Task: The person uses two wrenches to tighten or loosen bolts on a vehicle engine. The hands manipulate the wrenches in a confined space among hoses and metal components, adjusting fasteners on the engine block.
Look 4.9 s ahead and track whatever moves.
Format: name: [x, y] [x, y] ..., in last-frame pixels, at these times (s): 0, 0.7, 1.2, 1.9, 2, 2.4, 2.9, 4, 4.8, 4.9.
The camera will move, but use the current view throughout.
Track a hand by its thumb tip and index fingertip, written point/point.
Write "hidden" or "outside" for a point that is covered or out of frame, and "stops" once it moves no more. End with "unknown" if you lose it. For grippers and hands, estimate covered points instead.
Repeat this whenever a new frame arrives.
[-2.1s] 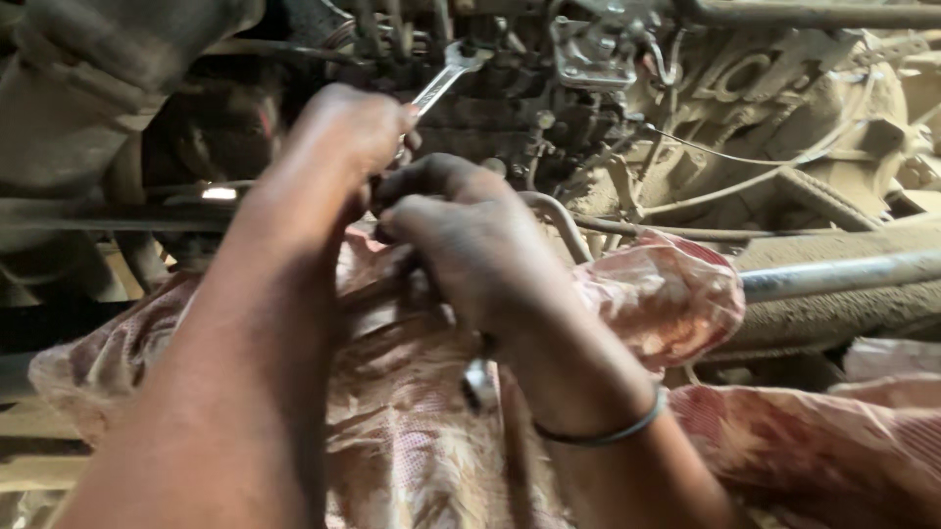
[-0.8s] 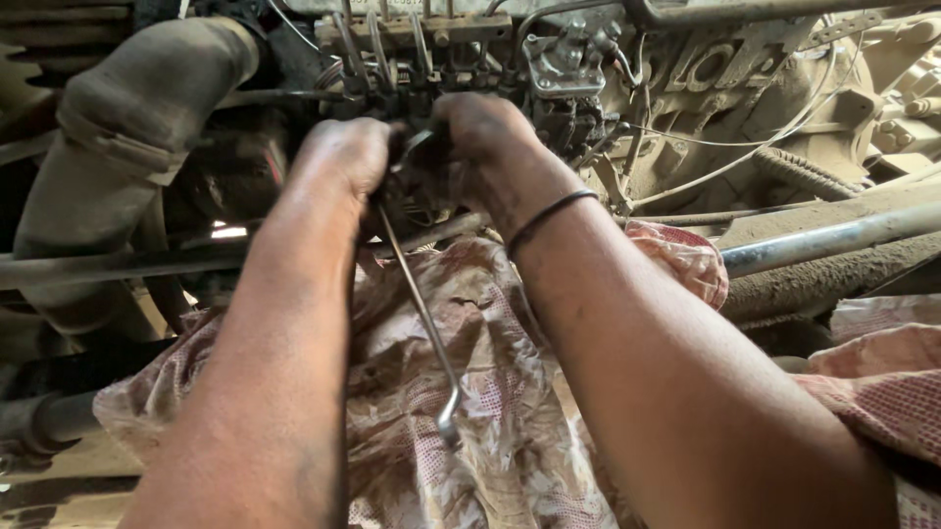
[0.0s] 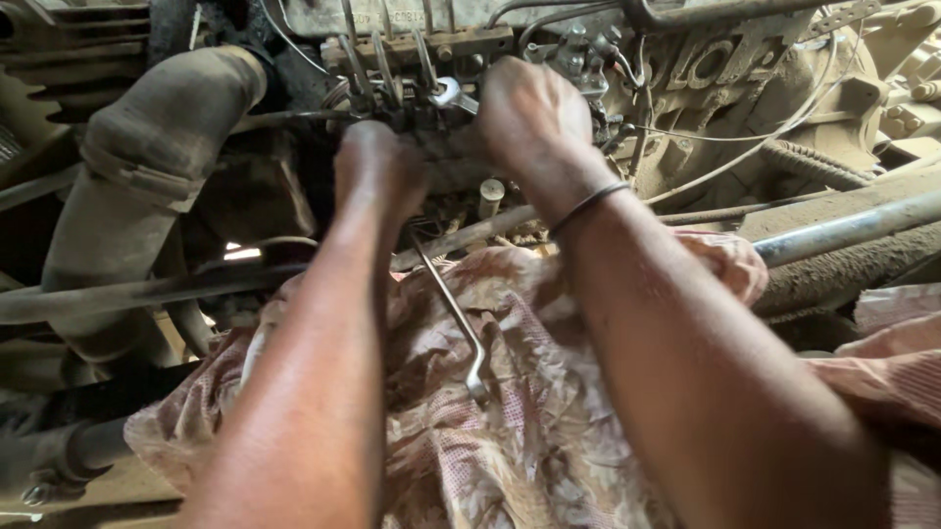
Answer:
short silver open-end wrench: [488, 115] [485, 88] [484, 95] [452, 152] [452, 152] [416, 149] [386, 168] [473, 141] [421, 153] [415, 153]
long offset ring wrench: [434, 273] [434, 282] [434, 285] [439, 283] [435, 290] [402, 301] [386, 298] [423, 324] [428, 265] [428, 264]
left hand: [402, 156]/[398, 162] [413, 155]/[414, 138] [418, 162]/[416, 140] [427, 152]/[418, 168] [432, 160]/[422, 175] [427, 173]/[411, 176] [364, 185]/[360, 182] [483, 181]/[489, 182] [358, 135]/[343, 94] [356, 135]/[347, 95]
right hand: [477, 129]/[501, 129] [487, 70]/[494, 99] [486, 83]/[494, 97] [445, 142]/[457, 141] [447, 141]/[457, 139] [413, 143]/[425, 172] [399, 158]/[406, 185] [465, 132]/[462, 138] [415, 124]/[421, 146] [397, 133]/[408, 155]

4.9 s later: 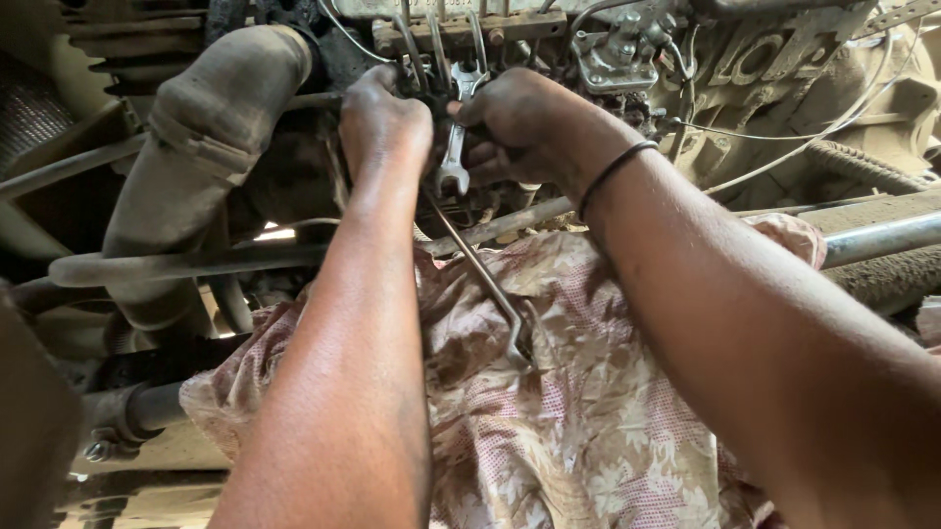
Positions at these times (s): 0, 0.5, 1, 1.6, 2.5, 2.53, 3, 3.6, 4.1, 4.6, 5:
short silver open-end wrench: [459, 129] [527, 112] [524, 90] [521, 86] [498, 124] [504, 121] [524, 98] [524, 90] [466, 130] [532, 97] [525, 79]
left hand: [398, 112]/[390, 71] [401, 115]/[402, 64] [420, 111]/[438, 78] [426, 117]/[437, 84] [409, 112]/[434, 79] [409, 112]/[435, 78] [413, 117]/[435, 82] [421, 117]/[438, 82] [433, 107]/[442, 81] [420, 116]/[436, 79] [422, 119]/[438, 86]
right hand: [441, 109]/[452, 131] [534, 114]/[540, 122] [518, 81]/[531, 91] [516, 78]/[526, 86] [511, 129]/[519, 149] [526, 124]/[531, 145] [565, 103]/[556, 105] [548, 86]/[544, 89] [459, 130]/[467, 151] [565, 101]/[562, 106] [542, 72]/[548, 72]

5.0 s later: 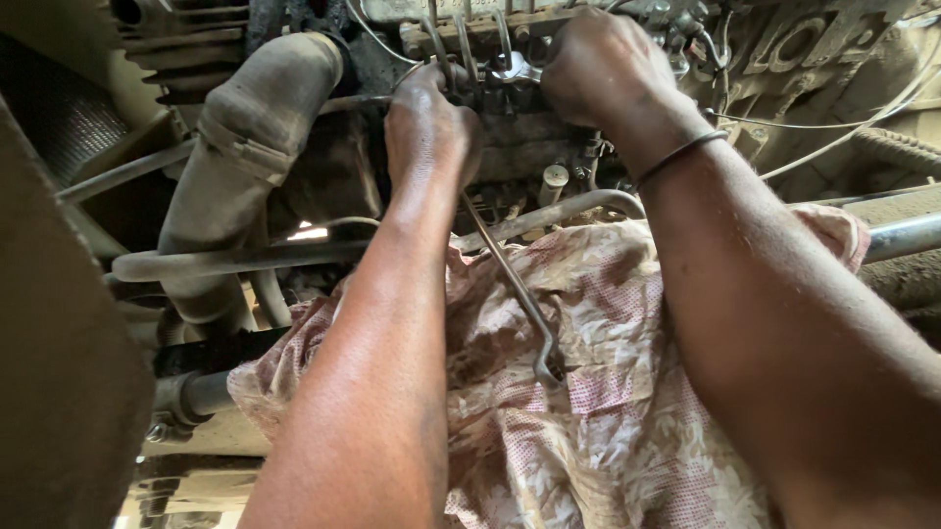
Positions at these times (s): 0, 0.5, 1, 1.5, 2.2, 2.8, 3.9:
short silver open-end wrench: [551, 76] [547, 70] [552, 66] [546, 63] [544, 83] [491, 132] [548, 73]
left hand: [448, 119]/[464, 86] [446, 124]/[462, 91] [449, 127]/[452, 76] [448, 124]/[444, 69] [451, 118]/[468, 89] [454, 111]/[458, 88] [449, 113]/[462, 79]
right hand: [568, 68]/[574, 69] [567, 64]/[579, 63] [564, 63]/[577, 58] [563, 54]/[584, 37] [556, 77]/[565, 73] [483, 105]/[490, 127] [557, 71]/[568, 71]

